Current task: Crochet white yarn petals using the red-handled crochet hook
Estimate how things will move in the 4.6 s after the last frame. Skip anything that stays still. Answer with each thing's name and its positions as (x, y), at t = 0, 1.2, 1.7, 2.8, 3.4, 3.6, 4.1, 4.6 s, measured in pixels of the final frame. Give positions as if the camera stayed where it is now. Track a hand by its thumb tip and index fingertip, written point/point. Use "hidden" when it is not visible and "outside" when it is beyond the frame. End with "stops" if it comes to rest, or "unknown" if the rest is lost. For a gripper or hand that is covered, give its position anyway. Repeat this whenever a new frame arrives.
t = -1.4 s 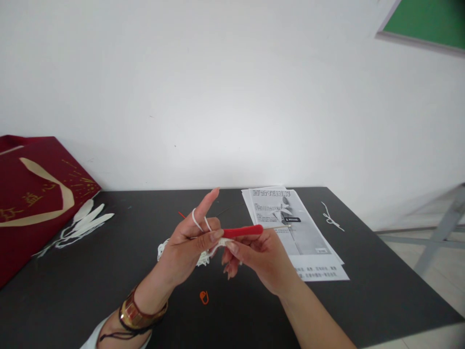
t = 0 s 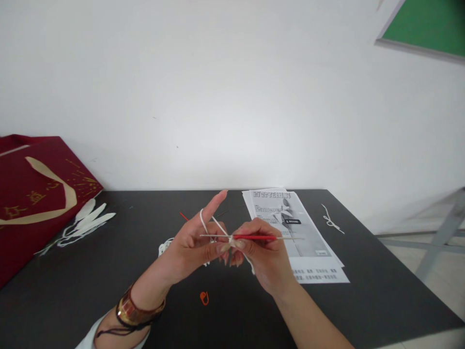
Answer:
red-handled crochet hook: (254, 238) (259, 243) (258, 245) (260, 247) stops
white crocheted strip in progress: (232, 242) (235, 252) (235, 254) stops
left hand: (224, 246)/(222, 192) (222, 259)/(223, 195) (225, 258)/(217, 192) (224, 260)/(222, 194) (223, 260)/(222, 194) (222, 260)/(222, 194) (221, 264)/(224, 196) (225, 262)/(223, 194)
right hand: (232, 242)/(239, 239) (244, 251)/(249, 244) (242, 254)/(248, 246) (244, 255)/(249, 248) (245, 255)/(249, 250) (245, 257)/(249, 250) (243, 257)/(248, 251) (240, 258)/(246, 248)

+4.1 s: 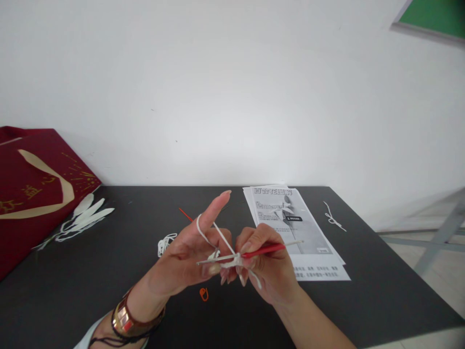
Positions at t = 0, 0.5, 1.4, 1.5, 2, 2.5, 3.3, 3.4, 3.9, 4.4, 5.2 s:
red-handled crochet hook: (263, 251) (262, 253) (258, 243) (258, 243) (252, 238) (256, 235) (256, 242) (255, 244) (238, 243) (244, 228) (249, 231)
white crocheted strip in progress: (236, 261) (236, 259) (231, 250) (231, 248) (228, 242) (231, 244) (226, 242) (227, 242) (217, 239) (214, 228) (220, 245)
left hand: (221, 268)/(224, 194) (225, 264)/(223, 192) (224, 253)/(221, 192) (224, 250)/(221, 191) (228, 243)/(226, 194) (223, 246)/(221, 191) (226, 242)/(225, 193) (223, 239)/(222, 190) (218, 232)/(217, 190) (220, 226)/(212, 184) (215, 242)/(217, 184)
right hand: (244, 260)/(250, 254) (241, 261)/(248, 251) (237, 248)/(244, 244) (237, 245)/(243, 242) (232, 238)/(235, 240) (238, 240)/(240, 240) (233, 242)/(236, 241) (231, 244)/(234, 242) (220, 241)/(220, 237) (234, 225)/(233, 224) (248, 223)/(243, 228)

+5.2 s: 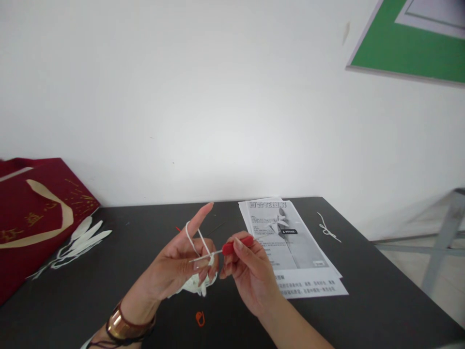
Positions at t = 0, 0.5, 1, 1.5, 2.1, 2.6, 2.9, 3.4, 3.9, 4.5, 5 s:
red-handled crochet hook: (237, 246) (246, 245) (255, 253) (238, 285) (239, 251) (256, 255) (264, 259) (264, 260) (271, 296) (268, 300) (254, 304)
white crocheted strip in progress: (210, 262) (207, 268) (213, 258) (218, 251) (203, 272) (203, 284) (203, 283) (203, 283) (206, 274) (207, 262) (209, 264)
left hand: (205, 259)/(208, 204) (200, 266)/(203, 204) (207, 256)/(196, 198) (213, 242)/(187, 197) (195, 270)/(203, 202) (193, 281)/(208, 206) (194, 280)/(207, 206) (194, 279)/(207, 206) (199, 272)/(203, 204) (202, 260)/(201, 202) (202, 263)/(201, 202)
right hand: (235, 239)/(232, 244) (245, 238)/(241, 247) (247, 252)/(243, 252) (229, 280)/(225, 260) (242, 249)/(234, 252) (260, 252)/(251, 257) (263, 258)/(254, 262) (265, 260)/(256, 264) (262, 300)/(246, 292) (253, 297)/(242, 288) (241, 301)/(229, 291)

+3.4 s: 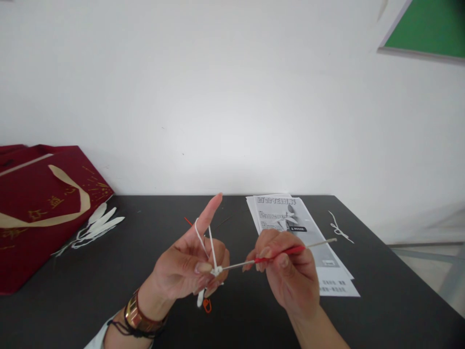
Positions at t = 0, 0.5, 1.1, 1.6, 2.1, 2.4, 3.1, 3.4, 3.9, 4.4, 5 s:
red-handled crochet hook: (280, 254) (290, 291) (284, 295) (269, 298) (265, 304) (261, 309) (295, 278) (291, 260) (261, 241) (271, 243) (259, 243)
white crocheted strip in progress: (215, 272) (218, 264) (219, 252) (220, 254) (218, 256) (218, 259) (224, 259) (228, 265) (235, 285) (234, 284) (231, 287)
left hand: (206, 267)/(218, 197) (211, 261)/(214, 194) (213, 250)/(212, 192) (214, 253)/(212, 192) (211, 256)/(209, 191) (209, 258)/(208, 191) (217, 261)/(214, 193) (220, 268)/(219, 198) (226, 286)/(232, 211) (227, 285)/(236, 211) (222, 289)/(235, 213)
right hand: (281, 254)/(271, 257) (279, 295)/(262, 285) (267, 291)/(257, 281) (254, 293)/(243, 282) (252, 309)/(243, 288) (247, 314)/(243, 296) (285, 269)/(275, 269) (285, 247)/(278, 260) (257, 219)/(254, 244) (266, 222)/(265, 247) (252, 220)/(256, 250)

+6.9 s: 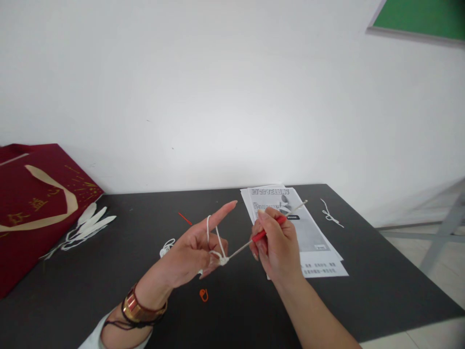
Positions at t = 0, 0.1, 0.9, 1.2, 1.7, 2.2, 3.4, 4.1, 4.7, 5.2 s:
red-handled crochet hook: (267, 230) (263, 229) (242, 233) (242, 229) (257, 218) (249, 207) (254, 211) (248, 211) (233, 226) (224, 232)
white crocheted strip in progress: (222, 261) (223, 260) (221, 232) (227, 239) (246, 243) (234, 235) (237, 224) (234, 220) (223, 228) (214, 235)
left hand: (221, 262)/(231, 204) (222, 261)/(232, 204) (220, 228)/(217, 193) (224, 229)/(224, 197) (192, 210)/(202, 205) (205, 199)/(216, 193) (199, 197)/(215, 201) (188, 214)/(186, 205) (227, 212)/(219, 203) (176, 179)/(184, 173)
right hand: (256, 209)/(266, 233) (253, 209)/(262, 231) (223, 234)/(225, 227) (227, 231)/(228, 227) (242, 233)/(242, 225) (230, 224)/(230, 216) (234, 211)/(236, 210) (233, 207)/(233, 210) (226, 220)/(219, 227) (219, 229)/(209, 228)

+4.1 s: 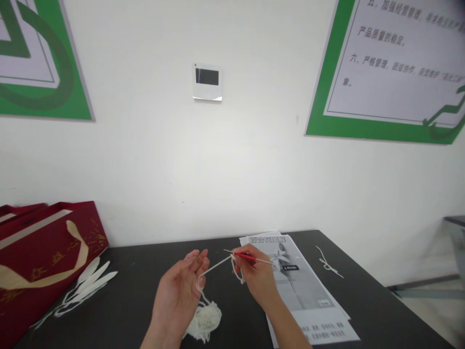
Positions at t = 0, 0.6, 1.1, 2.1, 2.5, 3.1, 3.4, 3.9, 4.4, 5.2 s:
red-handled crochet hook: (246, 257) (233, 271) (227, 279) (243, 263) (247, 264) (245, 270) (249, 268) (253, 275) (255, 263) (244, 273)
white crocheted strip in progress: (235, 266) (226, 274) (218, 282) (227, 273) (228, 269) (230, 270) (233, 268) (235, 269) (236, 265) (230, 273)
bundle of white yarn: (202, 321) (202, 321) (202, 321) (202, 321) (202, 321) (202, 321) (202, 321) (191, 316) (187, 316) (206, 326)
left hand: (197, 261)/(196, 252) (229, 257)/(222, 249) (191, 230)/(195, 224) (219, 261)/(225, 246) (218, 275)/(230, 275) (226, 264)/(227, 275) (213, 259)/(221, 240) (173, 238)/(181, 223) (218, 258)/(216, 283) (228, 253)/(219, 225)
right hand: (233, 253)/(233, 256) (228, 266)/(222, 273) (222, 276)/(214, 275) (228, 259)/(228, 261) (235, 258)/(233, 260) (234, 262)/(230, 262) (237, 259)/(234, 259) (240, 264)/(237, 262) (243, 256)/(243, 255) (232, 264)/(229, 262)

